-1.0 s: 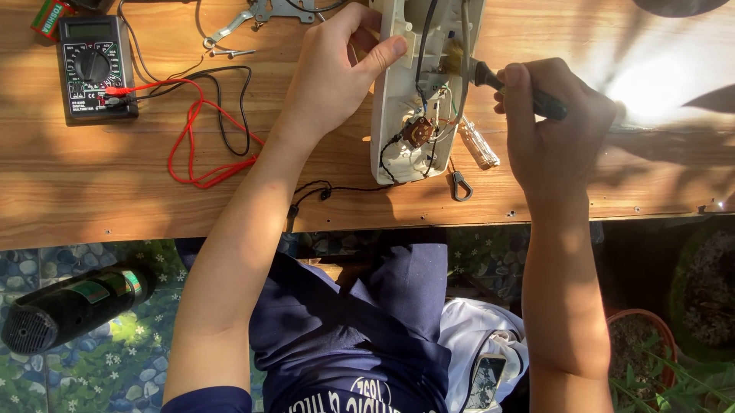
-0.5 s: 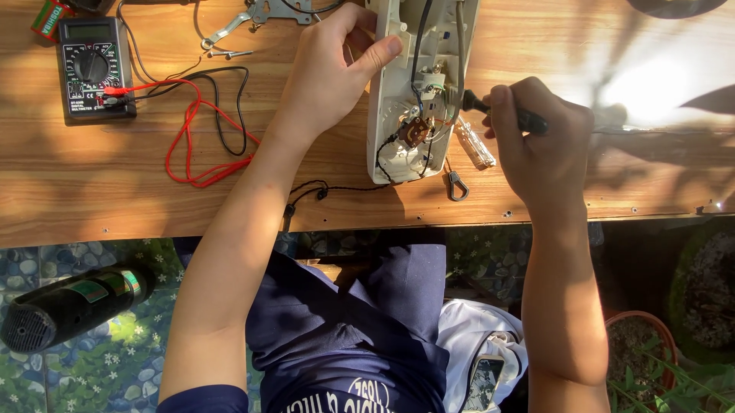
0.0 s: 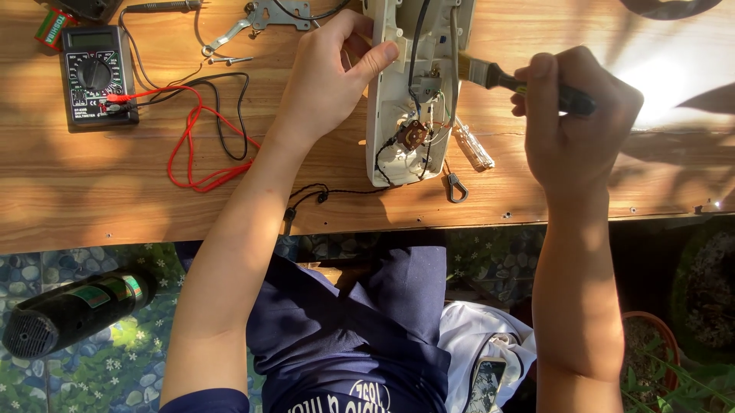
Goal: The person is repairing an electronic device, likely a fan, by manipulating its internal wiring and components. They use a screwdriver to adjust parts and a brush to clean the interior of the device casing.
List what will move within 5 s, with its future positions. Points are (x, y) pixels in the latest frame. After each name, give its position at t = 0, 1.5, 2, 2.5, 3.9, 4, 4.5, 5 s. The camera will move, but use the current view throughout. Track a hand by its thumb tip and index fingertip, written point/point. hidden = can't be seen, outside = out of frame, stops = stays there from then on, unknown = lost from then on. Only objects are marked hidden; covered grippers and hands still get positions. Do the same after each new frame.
black-handled paintbrush: (514, 84) hidden hidden (481, 23) (609, 94) (616, 94) (590, 112) (590, 112)
white plastic fan casing with wiring: (416, 94) (418, 88) (415, 85) (414, 86) (426, 100) (425, 100) (422, 102) (403, 108)
left hand: (397, 44)/(385, 42) (401, 43)/(384, 45) (405, 41)/(385, 47) (394, 44)/(396, 34) (397, 49)/(391, 59) (396, 50)/(393, 57) (388, 52)/(388, 54) (356, 68)/(358, 70)

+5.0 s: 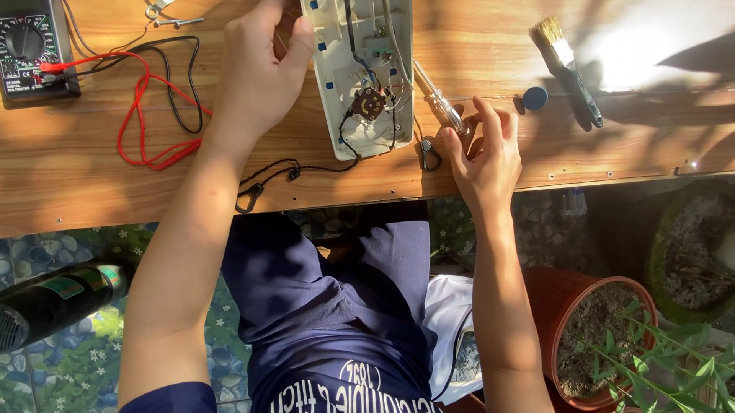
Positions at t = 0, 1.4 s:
white plastic fan casing with wiring: (363, 67) (351, 4)
round blue knob: (534, 99) (389, 137)
left hand: (306, 21)/(311, 25) (330, 120)/(321, 96)
right hand: (450, 131)/(472, 106) (395, 126)/(391, 120)

